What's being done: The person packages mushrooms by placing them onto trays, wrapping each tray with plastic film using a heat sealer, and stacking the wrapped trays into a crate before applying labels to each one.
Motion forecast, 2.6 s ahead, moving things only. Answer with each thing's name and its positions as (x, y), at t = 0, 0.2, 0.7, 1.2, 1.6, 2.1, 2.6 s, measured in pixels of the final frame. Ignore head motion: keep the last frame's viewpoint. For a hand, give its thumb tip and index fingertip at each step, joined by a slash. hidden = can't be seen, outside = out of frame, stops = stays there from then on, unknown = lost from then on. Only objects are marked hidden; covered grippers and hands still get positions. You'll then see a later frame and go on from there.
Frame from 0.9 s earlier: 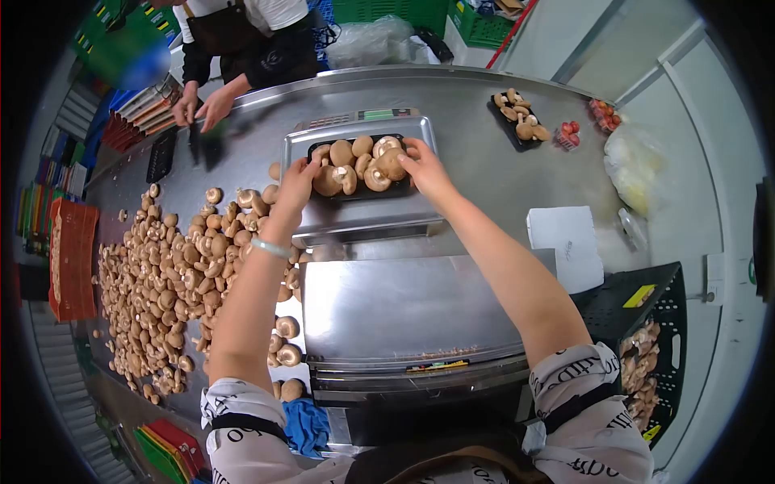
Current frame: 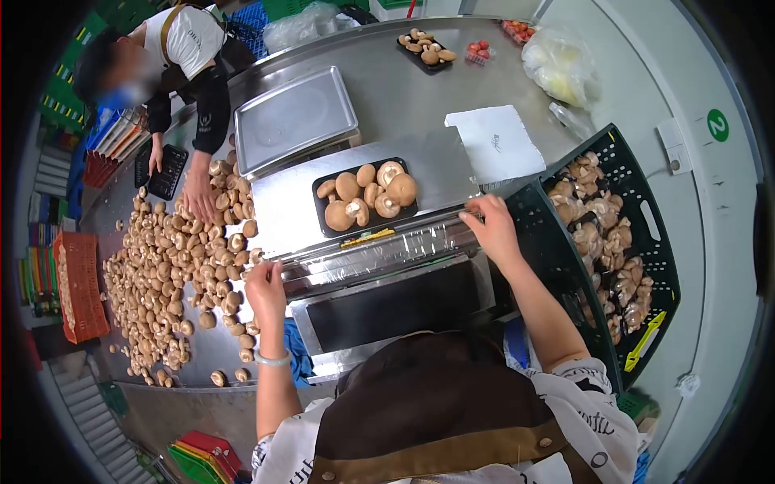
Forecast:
black tray of brown mushrooms: (366, 196) (366, 196) (366, 196) (374, 220) (381, 240) (404, 314) (403, 318)
clear plastic wrapping film: (378, 252) (383, 257) (361, 172) (371, 215) (381, 237) (405, 313) (403, 318)
left hand: (283, 263)/(278, 265) (316, 267)/(309, 272) (248, 168)/(257, 173) (329, 192)/(331, 196) (319, 222)/(321, 238) (361, 298)/(356, 306) (351, 316)/(347, 309)
right hand: (459, 218)/(468, 207) (441, 237)/(452, 234) (461, 129)/(453, 137) (391, 182)/(393, 185) (406, 195)/(414, 205) (426, 277)/(436, 285) (445, 307)/(446, 300)

